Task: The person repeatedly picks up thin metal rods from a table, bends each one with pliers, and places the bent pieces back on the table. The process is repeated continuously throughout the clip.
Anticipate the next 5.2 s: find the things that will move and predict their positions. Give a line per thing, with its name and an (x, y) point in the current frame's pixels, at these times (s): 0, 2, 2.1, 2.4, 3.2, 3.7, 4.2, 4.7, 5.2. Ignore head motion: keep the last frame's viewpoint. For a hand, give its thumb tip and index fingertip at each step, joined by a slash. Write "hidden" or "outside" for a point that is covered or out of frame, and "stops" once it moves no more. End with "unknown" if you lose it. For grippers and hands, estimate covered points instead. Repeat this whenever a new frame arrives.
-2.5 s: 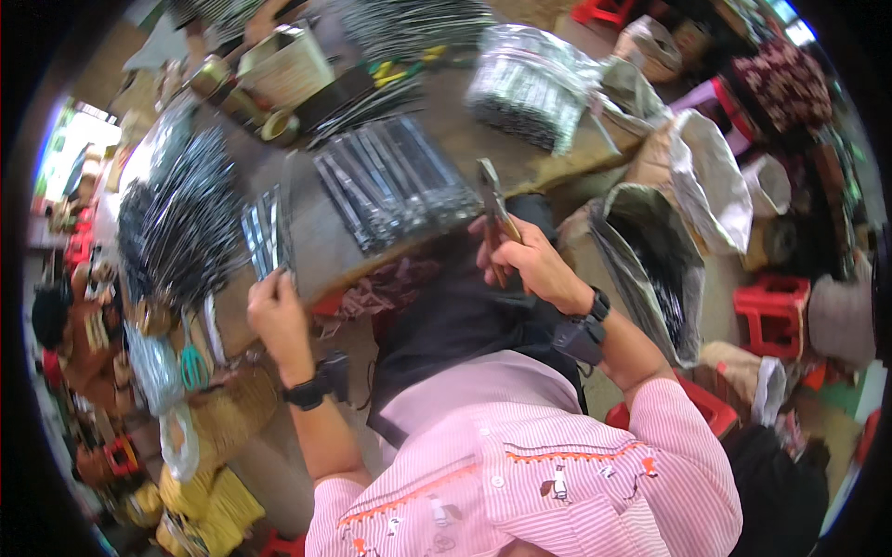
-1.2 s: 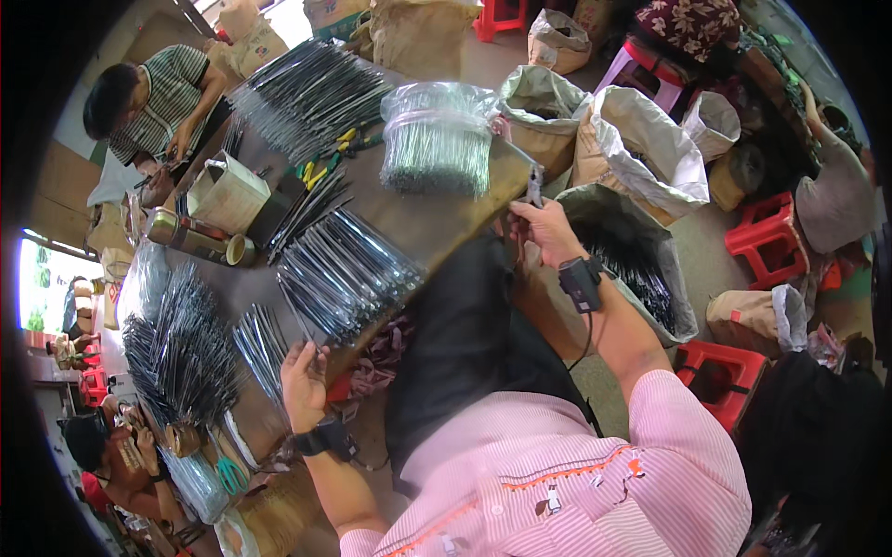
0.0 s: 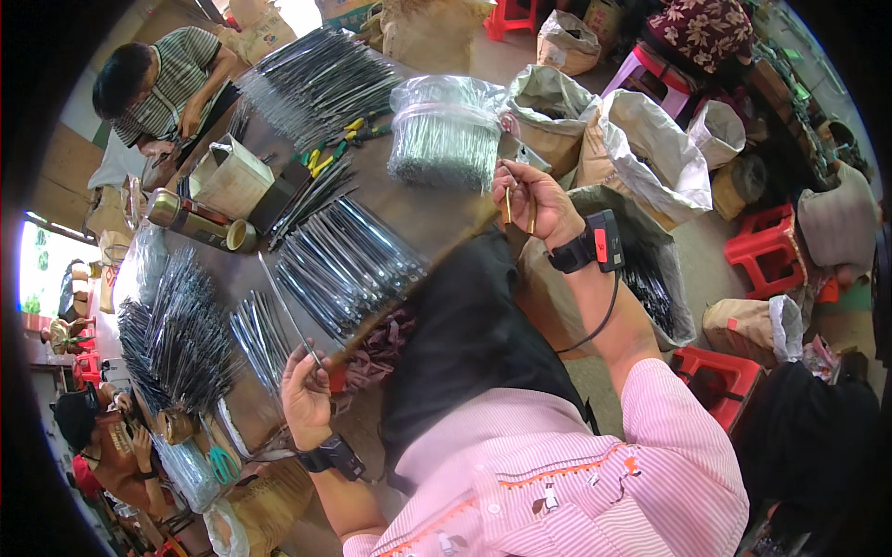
orange-handled pliers: (520, 188) (454, 274) (454, 274) (445, 282) (476, 270) (471, 270) (474, 268) (494, 291) (480, 322)
hinged metal rib: (288, 309) (387, 308) (387, 308) (390, 314) (409, 325) (396, 325) (416, 325) (485, 341) (500, 344)
thin silver rod: (499, 164) (432, 301) (431, 301) (426, 308) (447, 306) (447, 302) (450, 303) (443, 294) (451, 290)
left hand: (306, 357)/(305, 341) (427, 360)/(425, 332) (426, 361)/(426, 333) (395, 335)/(412, 333) (433, 347)/(436, 323) (430, 345)/(440, 315) (437, 348)/(443, 320) (432, 346)/(436, 327) (430, 342)/(433, 324)
right hand: (510, 161)/(505, 166) (428, 301)/(423, 287) (427, 301)/(424, 289) (424, 309)/(422, 298) (455, 274)/(451, 270) (452, 273)/(449, 272) (457, 270)/(450, 277) (504, 330)/(477, 317) (499, 334)/(475, 320)

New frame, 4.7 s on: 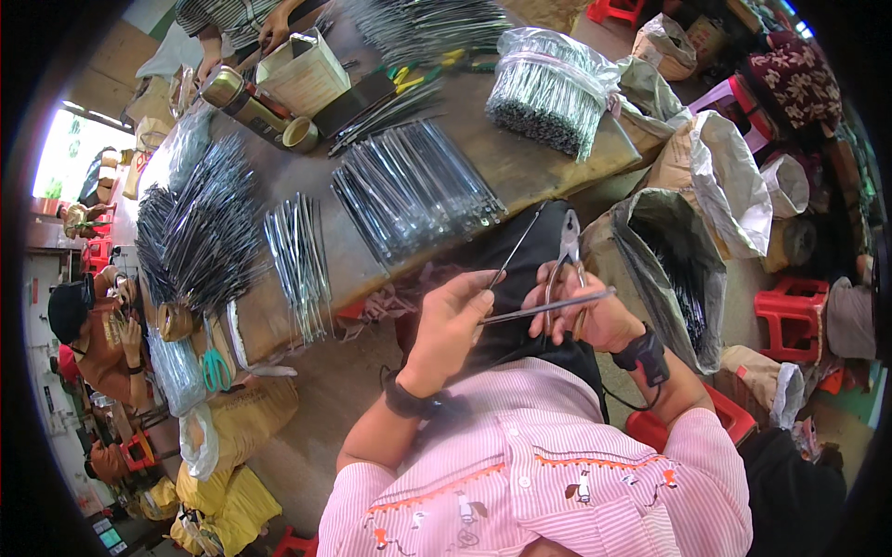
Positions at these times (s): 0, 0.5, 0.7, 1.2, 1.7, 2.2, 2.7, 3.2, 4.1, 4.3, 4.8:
orange-handled pliers: (567, 260) (540, 287) (538, 286) (503, 268) (513, 242) (525, 250) (613, 195) (590, 168) (594, 175) (581, 194) (557, 228)
hinged metal rib: (546, 308) (560, 316) (561, 309) (485, 237) (306, 259) hidden hidden hidden hidden hidden hidden
thin silver rod: (517, 246) (524, 245) (523, 245) (474, 238) (301, 258) hidden hidden hidden hidden hidden hidden
hinged metal rib: hidden hidden hidden hidden hidden hidden (341, 230) (371, 217) (368, 241) (392, 245) (447, 245)
thin silver rod: hidden hidden hidden hidden hidden hidden hidden hidden (583, 159) (566, 174) (535, 237)
left hand: (491, 297)/(499, 279) (489, 293)/(497, 275) (492, 293)/(499, 274) (448, 307)/(438, 279) (328, 278)/(319, 270) (390, 270)/(368, 257) (355, 266)/(351, 263) (378, 268)/(374, 258) (389, 299)/(383, 289) (415, 301)/(411, 289) (482, 300)/(473, 290)
right hand: (567, 302)/(541, 281) (556, 305)/(537, 283) (553, 305)/(544, 290) (524, 291)/(514, 273) (523, 278)/(506, 257) (536, 285)/(512, 268) (619, 201)/(597, 193) (576, 159)/(572, 166) (583, 156)/(575, 159) (564, 181)/(559, 185) (522, 244)/(528, 231)

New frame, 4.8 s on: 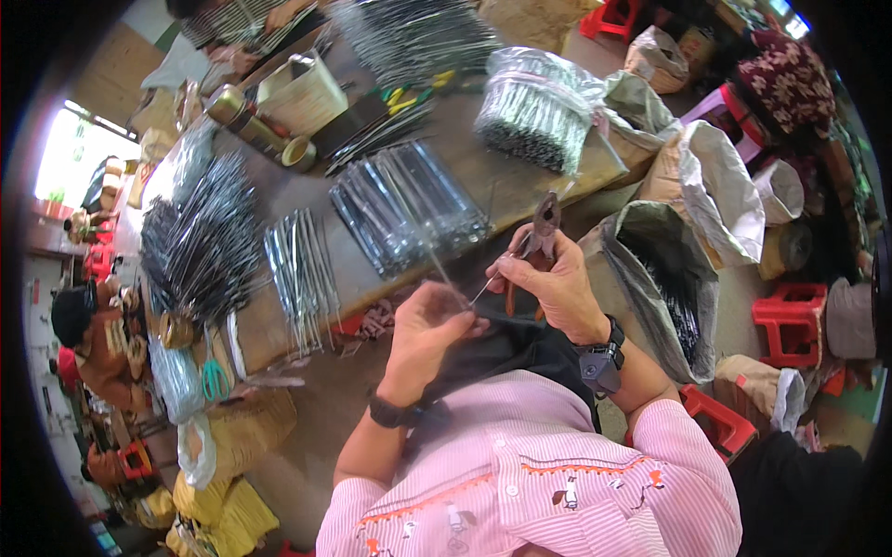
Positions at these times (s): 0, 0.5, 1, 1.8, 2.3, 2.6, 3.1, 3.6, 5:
orange-handled pliers: (538, 241) (510, 252) (523, 238) (510, 244) (518, 235) (509, 244) (513, 246) (546, 264) (532, 292)
hinged metal rib: (435, 260) (413, 262) (447, 251) (467, 266) (461, 260) (450, 267) (459, 283) (538, 305) (475, 298)
thin silver rod: (517, 251) (501, 249) (491, 265) (488, 272) (489, 266) (483, 268) (487, 267) (504, 261) (505, 258)
left hand: (468, 312)/(460, 303) (461, 307)/(452, 296) (479, 328)/(478, 305) (462, 289)/(470, 294) (470, 303)/(476, 288) (462, 304)/(473, 288) (468, 305)/(476, 288) (485, 312)/(487, 294) (483, 312)/(475, 282)
right hand: (505, 257)/(511, 245) (481, 273)/(484, 254) (496, 257)/(490, 243) (487, 266)/(486, 255) (497, 247)/(492, 236) (490, 252)/(487, 245) (493, 252)/(492, 244) (550, 251)/(527, 257) (543, 307)/(531, 290)

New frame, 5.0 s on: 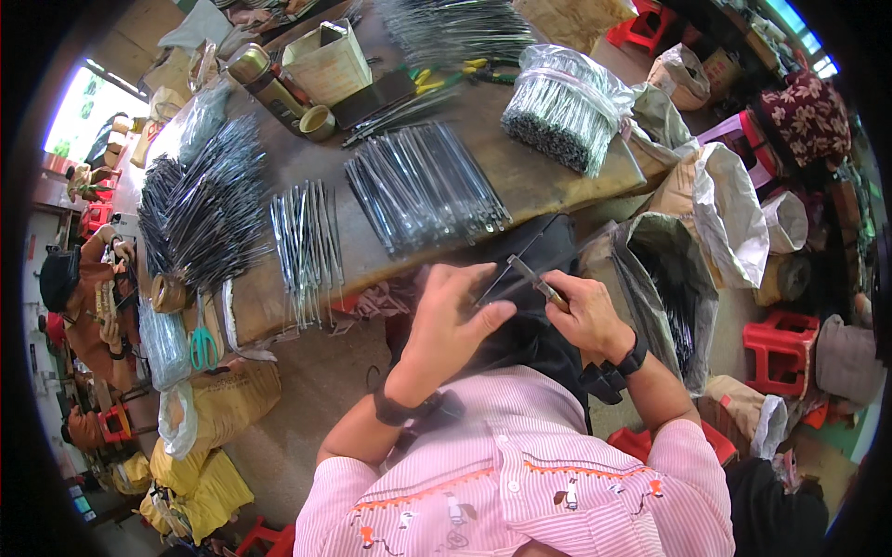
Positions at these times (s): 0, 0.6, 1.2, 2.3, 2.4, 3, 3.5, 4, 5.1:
orange-handled pliers: (544, 288) (541, 260) (545, 261) (607, 235) (616, 223) (617, 162) (620, 191) (613, 208) (580, 237)
hinged metal rib: (488, 288) (307, 245) hidden hidden hidden hidden hidden hidden hidden
thin silver rod: (523, 252) (302, 243) hidden hidden hidden hidden hidden hidden hidden
hinged metal rib: hidden hidden hidden (346, 206) (348, 203) (370, 200) (352, 220) (408, 218) (450, 259)
thin silver rod: hidden hidden hidden hidden hidden hidden (609, 167) (592, 200) (520, 255)
left hand: (497, 303)/(492, 272) (320, 269)/(314, 262) (378, 232)/(365, 230) (354, 246)/(355, 238) (356, 257)/(357, 245) (375, 274)/(377, 256) (366, 293)/(363, 274) (408, 293)/(413, 275) (476, 303)/(474, 284)
right hand: (553, 305)/(543, 286) (541, 289)/(525, 260) (545, 294)/(525, 268) (605, 246)/(590, 237) (619, 228)/(599, 219) (596, 155)/(607, 154) (613, 174)/(608, 177) (597, 194)/(593, 197) (542, 236)/(543, 221)

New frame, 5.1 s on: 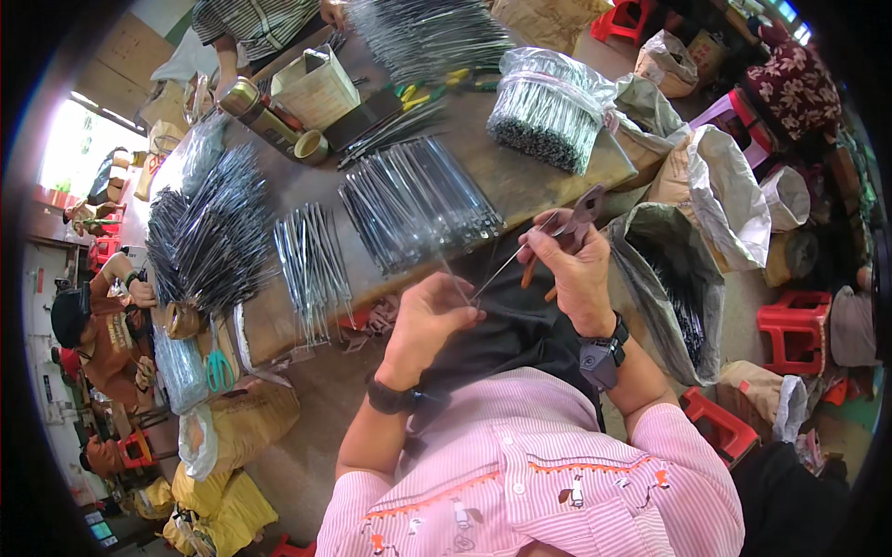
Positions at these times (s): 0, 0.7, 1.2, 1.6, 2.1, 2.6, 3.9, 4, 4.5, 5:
orange-handled pliers: (570, 234) (546, 245) (561, 262) (539, 291) (533, 291) (501, 271) (493, 265) (497, 266) (512, 262) (528, 259)
hinged metal rib: (446, 267) (461, 268) (546, 312) (555, 325) (554, 313) (480, 236) hidden hidden hidden hidden
thin silver rod: (513, 258) (519, 257) (514, 257) (529, 245) (521, 250) (469, 238) hidden hidden hidden hidden
left hand: (475, 308)/(472, 290) (478, 281)/(489, 291) (487, 295)/(491, 277) (482, 293)/(491, 273) (486, 298)/(493, 279) (436, 305)/(425, 274) (415, 285)/(409, 274) (421, 287)/(415, 276) (442, 294)/(433, 292) (407, 270)/(402, 278)
right hand: (533, 237)/(533, 222) (510, 262)/(512, 250) (569, 265)/(540, 273) (547, 326)/(520, 282) (548, 310)/(536, 293) (513, 289)/(502, 273) (502, 295)/(482, 283) (504, 296)/(485, 284) (509, 292)/(498, 282) (524, 285)/(513, 278)

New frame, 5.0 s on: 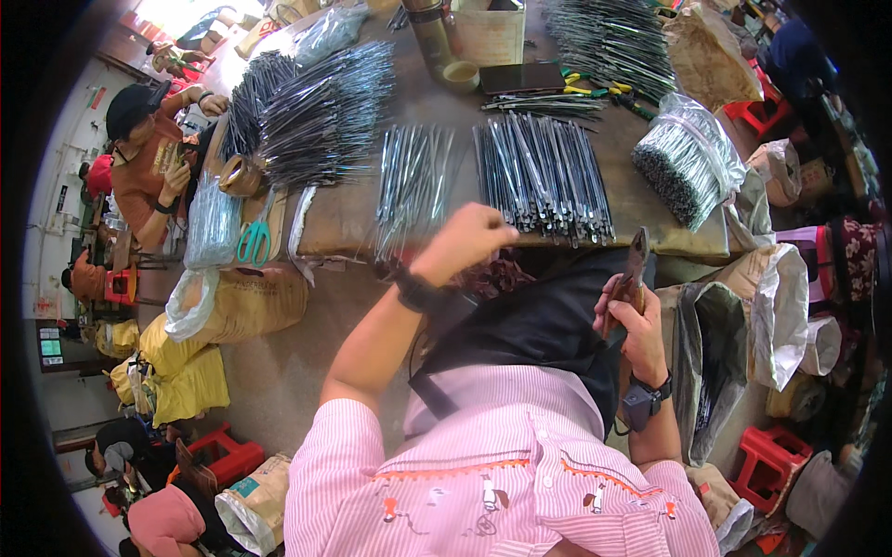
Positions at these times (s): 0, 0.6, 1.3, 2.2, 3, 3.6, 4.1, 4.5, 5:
orange-handled pliers: (629, 280) (646, 278) (704, 270) (710, 256) (719, 258) (646, 266) (633, 267) (641, 275) (672, 264)
hinged metal rib: hidden (477, 173) (466, 172) (477, 193) (485, 198) (557, 229) (529, 197) (521, 195) (517, 211)
thin silver rod: hidden hidden hidden (703, 232) (716, 236) (643, 256) (625, 261) (638, 262) (613, 262)
left hand: (512, 234)/(499, 239) (481, 212)/(466, 203) (462, 233)/(463, 218) (457, 252)/(454, 237) (484, 269)/(483, 253) (561, 286)/(558, 273) (560, 282)/(556, 269) (562, 290)/(559, 277) (551, 287)/(554, 268)
right hand: (614, 301)/(607, 290) (629, 302)/(621, 288) (711, 273)/(700, 256) (701, 245)/(700, 245) (717, 237)/(711, 240) (612, 266)/(617, 261) (589, 268)/(593, 263) (597, 273)/(603, 267) (638, 251)/(645, 232)

